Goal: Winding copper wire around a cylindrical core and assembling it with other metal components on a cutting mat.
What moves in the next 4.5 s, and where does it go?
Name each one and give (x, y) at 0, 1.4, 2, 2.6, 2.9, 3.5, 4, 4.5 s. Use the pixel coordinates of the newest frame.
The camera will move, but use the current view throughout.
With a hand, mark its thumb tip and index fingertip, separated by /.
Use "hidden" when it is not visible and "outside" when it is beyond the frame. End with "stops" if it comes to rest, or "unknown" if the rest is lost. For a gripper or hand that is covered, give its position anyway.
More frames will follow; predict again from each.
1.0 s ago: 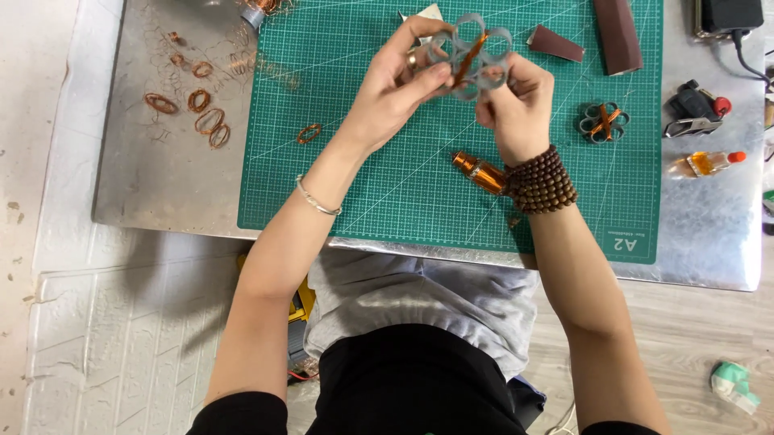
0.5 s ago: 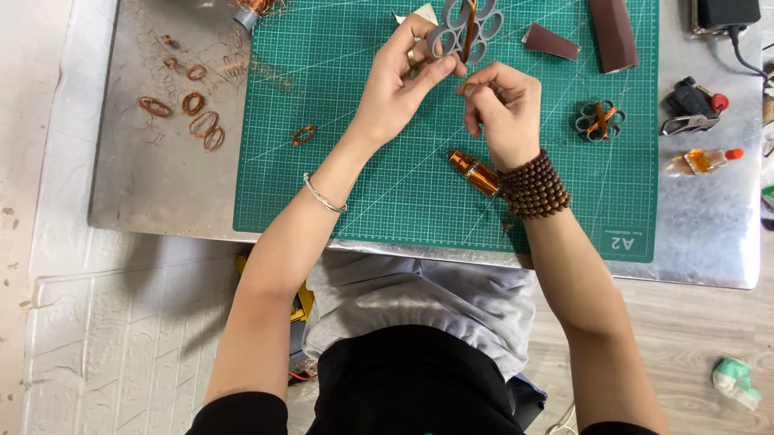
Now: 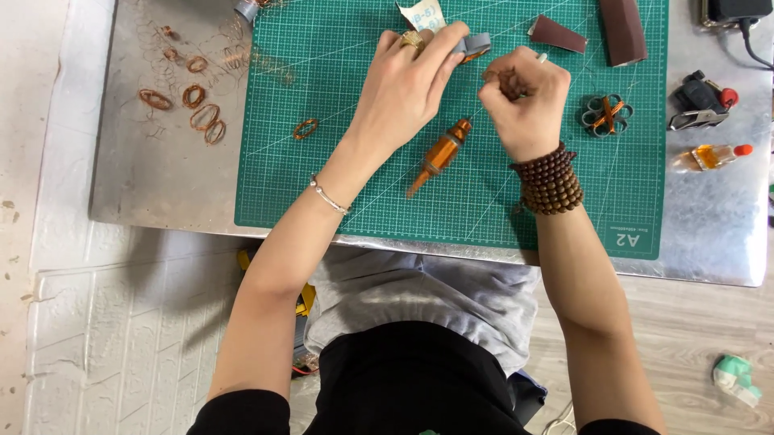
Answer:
gray multi-ring core with copper winding: (469, 46) (450, 34) (447, 99) (469, 97) (429, 35) (442, 110) (449, 72) (445, 70)
tapered copper wire spool: (441, 153) (390, 58) (390, 58) (390, 58) (410, 69) (441, 49) stops
left hand: (456, 53)/(464, 37) (439, 53)/(434, 38) (450, 83)/(461, 79) (452, 109)/(456, 82) (418, 58)/(411, 26) (447, 100)/(461, 92) (439, 75)/(440, 55) (446, 76)/(452, 56)
right hand: (491, 76)/(486, 85) (459, 102)/(458, 112) (499, 85)/(492, 89) (497, 102)/(487, 90) (464, 102)/(461, 102) (501, 88)/(501, 89) (456, 102)/(447, 106) (466, 113)/(464, 112)

